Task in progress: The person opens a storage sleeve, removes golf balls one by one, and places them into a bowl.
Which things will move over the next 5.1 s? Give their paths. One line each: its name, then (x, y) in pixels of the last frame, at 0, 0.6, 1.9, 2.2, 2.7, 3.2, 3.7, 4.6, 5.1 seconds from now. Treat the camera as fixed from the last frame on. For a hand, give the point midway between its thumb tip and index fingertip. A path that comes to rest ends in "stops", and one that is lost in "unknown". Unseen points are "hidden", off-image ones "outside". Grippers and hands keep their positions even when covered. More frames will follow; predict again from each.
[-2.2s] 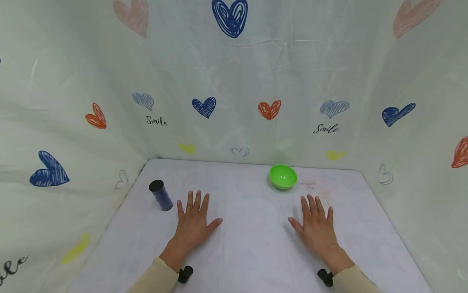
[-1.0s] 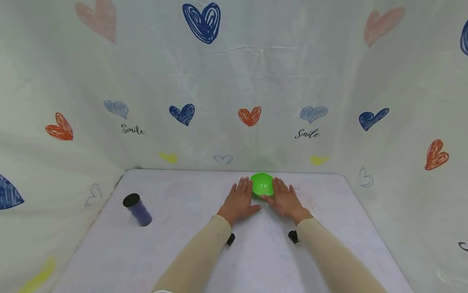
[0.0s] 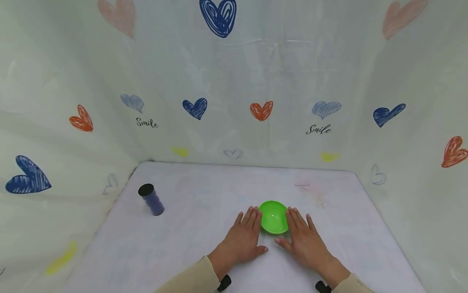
green plastic bowl: (273, 217) (261, 219) stops
clear sleeve of blue golf balls: (152, 200) (152, 200) (152, 200) (168, 201) (225, 216) (229, 214) (234, 212) (242, 212) (246, 212)
black sleeve cap: (146, 190) (146, 190) (146, 190) (168, 191) (226, 204) (232, 203) (240, 204) (249, 207) (253, 207)
left hand: (263, 233) (252, 231) (143, 196) (163, 197) (223, 212) (228, 210) (235, 209) (239, 212) (245, 211)

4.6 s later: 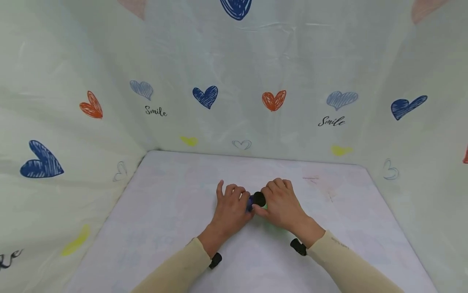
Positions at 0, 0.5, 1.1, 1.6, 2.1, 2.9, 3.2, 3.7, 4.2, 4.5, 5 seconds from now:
black sleeve cap: (259, 199) (262, 199) (259, 202) (258, 202) (258, 202) (258, 203) (255, 199) (253, 197) (252, 201) stops

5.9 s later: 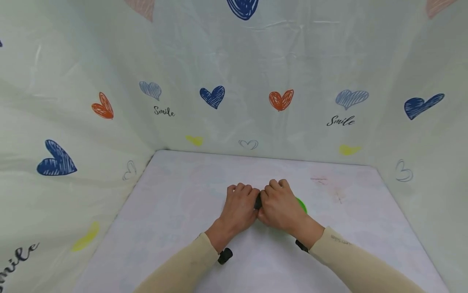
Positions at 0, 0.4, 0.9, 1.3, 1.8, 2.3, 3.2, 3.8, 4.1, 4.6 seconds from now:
right hand: (265, 204) (264, 204) (263, 201) (261, 203) (261, 203) (263, 203) (263, 204) (259, 207) (260, 205) (258, 198)

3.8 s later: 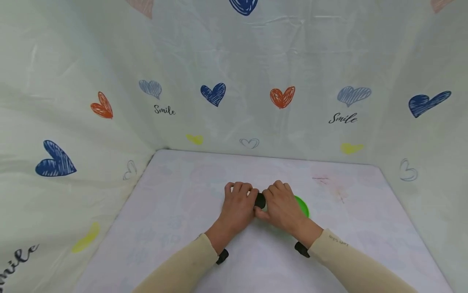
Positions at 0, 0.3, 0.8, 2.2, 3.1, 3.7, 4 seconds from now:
right hand: (261, 206) (262, 204) (259, 197) (262, 196) stops

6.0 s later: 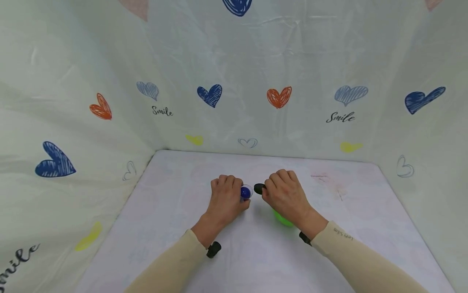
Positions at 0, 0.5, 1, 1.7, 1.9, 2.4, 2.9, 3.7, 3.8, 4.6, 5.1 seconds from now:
clear sleeve of blue golf balls: (245, 195) (231, 196) (228, 196) (233, 195) (232, 195) (234, 193) (237, 187) (232, 186) (232, 186) (232, 184) (233, 189)
black sleeve cap: (260, 189) (253, 194) (247, 206) (251, 210) stops
left hand: (242, 195) (230, 194) (227, 194) (232, 195) (231, 195) (234, 191) (239, 186) (245, 190) (246, 190) (246, 193) (250, 196)
right hand: (267, 187) (259, 192) (251, 203) (256, 203) (258, 197) (253, 192) (248, 189) (251, 194) stops

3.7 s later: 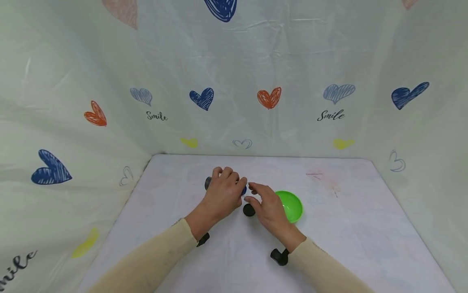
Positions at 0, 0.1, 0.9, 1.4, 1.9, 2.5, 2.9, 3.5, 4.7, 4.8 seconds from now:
clear sleeve of blue golf balls: (226, 186) (226, 186) (226, 184) (227, 189) (227, 191) (223, 189) (223, 190) (221, 196) (221, 191) (221, 191)
left hand: (239, 189) (240, 190) (240, 193) (244, 195) (241, 191) (240, 194) (238, 196) (234, 198) stops
right hand: (244, 194) (245, 194) (245, 195) (246, 196) (245, 194) (242, 197) (242, 198) (240, 200) stops

